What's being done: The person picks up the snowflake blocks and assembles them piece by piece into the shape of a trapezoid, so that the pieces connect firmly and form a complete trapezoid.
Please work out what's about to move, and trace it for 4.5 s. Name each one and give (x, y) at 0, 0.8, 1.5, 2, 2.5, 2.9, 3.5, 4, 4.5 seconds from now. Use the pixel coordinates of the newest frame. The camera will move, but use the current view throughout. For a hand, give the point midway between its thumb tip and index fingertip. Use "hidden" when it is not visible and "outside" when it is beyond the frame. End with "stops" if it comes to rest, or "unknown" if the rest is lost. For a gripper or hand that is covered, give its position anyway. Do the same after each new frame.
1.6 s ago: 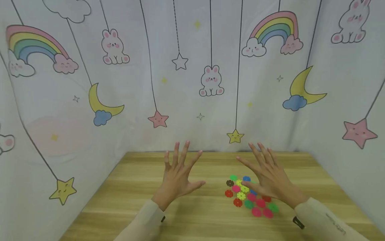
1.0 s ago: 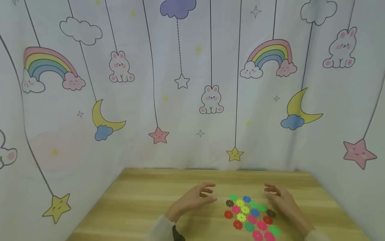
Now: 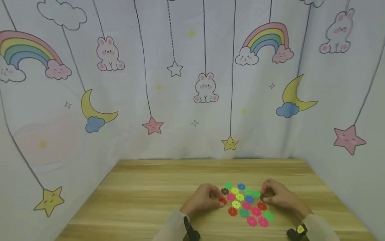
red snowflake block: (223, 202) (210, 183) (210, 180) (209, 183) (209, 187) (210, 190) (208, 186) stops
brown snowflake block: (264, 197) (236, 176) (217, 178) (214, 182) (215, 184) stops
brown snowflake block: (225, 191) (225, 191) (225, 191) hidden hidden hidden (225, 191) (221, 186) (219, 185)
left hand: (220, 200) (208, 180) (207, 176) (206, 180) stops
right hand: (258, 195) (231, 174) (213, 176) (210, 180) (209, 185) (209, 186) (220, 190) (218, 183) (215, 181)

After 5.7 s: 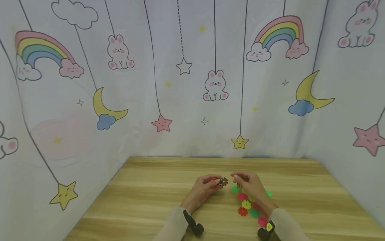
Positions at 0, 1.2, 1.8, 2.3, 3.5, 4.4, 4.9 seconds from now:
green snowflake block: (236, 189) (237, 181) (232, 180) (232, 180) (227, 183) stops
right hand: (229, 175) (230, 181) (227, 179) (227, 179) (223, 184) (238, 176) (243, 184)

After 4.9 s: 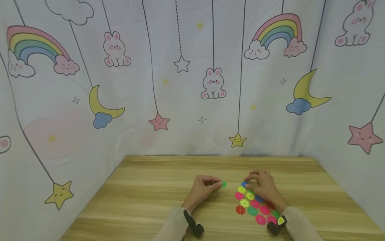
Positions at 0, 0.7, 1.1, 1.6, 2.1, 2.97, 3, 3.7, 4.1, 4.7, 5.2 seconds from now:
green snowflake block: (224, 184) (223, 185) (225, 186) (224, 188) (223, 190) (217, 191) (217, 192) (216, 190) stops
blue snowflake block: (244, 184) (239, 181) (231, 186) (228, 188) (228, 191) (224, 187) (224, 188) (222, 186) stops
yellow snowflake block: (242, 189) (242, 189) (242, 189) (242, 189) (242, 189) (242, 189) (242, 189) (242, 189) (241, 188) (228, 185) (228, 185)
right hand: (241, 182) (234, 179) (226, 182) (223, 183) (222, 184) (221, 180) (221, 180) (234, 186) (236, 187) (224, 185) (223, 186)

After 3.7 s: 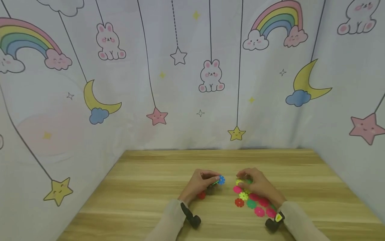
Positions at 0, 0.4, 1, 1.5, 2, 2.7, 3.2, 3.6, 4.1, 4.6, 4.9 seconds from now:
red snowflake block: (201, 195) (201, 195) (202, 196) (203, 197) (205, 207) stops
blue snowflake block: (221, 180) (221, 179) (221, 179) (221, 179) (218, 186) stops
yellow snowflake block: (239, 182) (240, 182) (227, 179) (226, 178) (223, 181) stops
green snowflake block: hidden hidden hidden hidden hidden hidden (251, 183) (251, 183) (252, 180) (248, 176) (241, 178)
right hand: (234, 179) (235, 180) (223, 178) (222, 180) (219, 180) (221, 178) (243, 167) (244, 175) (244, 177) (240, 173) (234, 177)

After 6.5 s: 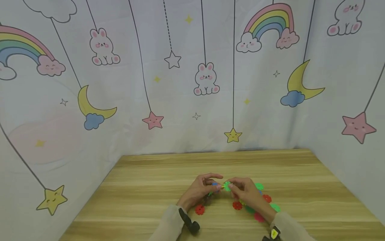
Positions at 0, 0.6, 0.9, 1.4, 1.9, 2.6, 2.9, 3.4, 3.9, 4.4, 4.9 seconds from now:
red snowflake block: (200, 210) (197, 209) (197, 209) (196, 211) (193, 215) (197, 216) stops
blue snowflake block: (215, 185) (214, 185) (214, 186) (212, 191) (209, 194) stops
yellow snowflake block: (221, 187) (220, 188) (220, 188) (218, 189) (215, 191) (214, 187) stops
green snowflake block: (227, 186) (226, 187) (225, 188) (224, 188) (221, 190) (219, 184) (219, 184) (220, 186) stops
green snowflake block: (259, 186) (259, 186) (259, 186) (259, 186) (259, 185) (259, 184) (259, 184) (241, 184) (225, 182) (225, 184) (222, 185)
right hand: (223, 183) (221, 184) (219, 186) (220, 179) (233, 174) (251, 180) (250, 178) (235, 180) (223, 179) (223, 183) (220, 184)

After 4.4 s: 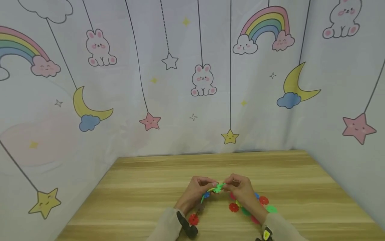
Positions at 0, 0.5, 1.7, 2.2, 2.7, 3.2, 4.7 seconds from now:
pink snowflake block: (234, 196) (234, 196) (234, 196) (234, 192) (228, 180) (225, 181) (223, 186)
right hand: (219, 185) (217, 186) (228, 192) (227, 190) (223, 176) (220, 177) (219, 179)

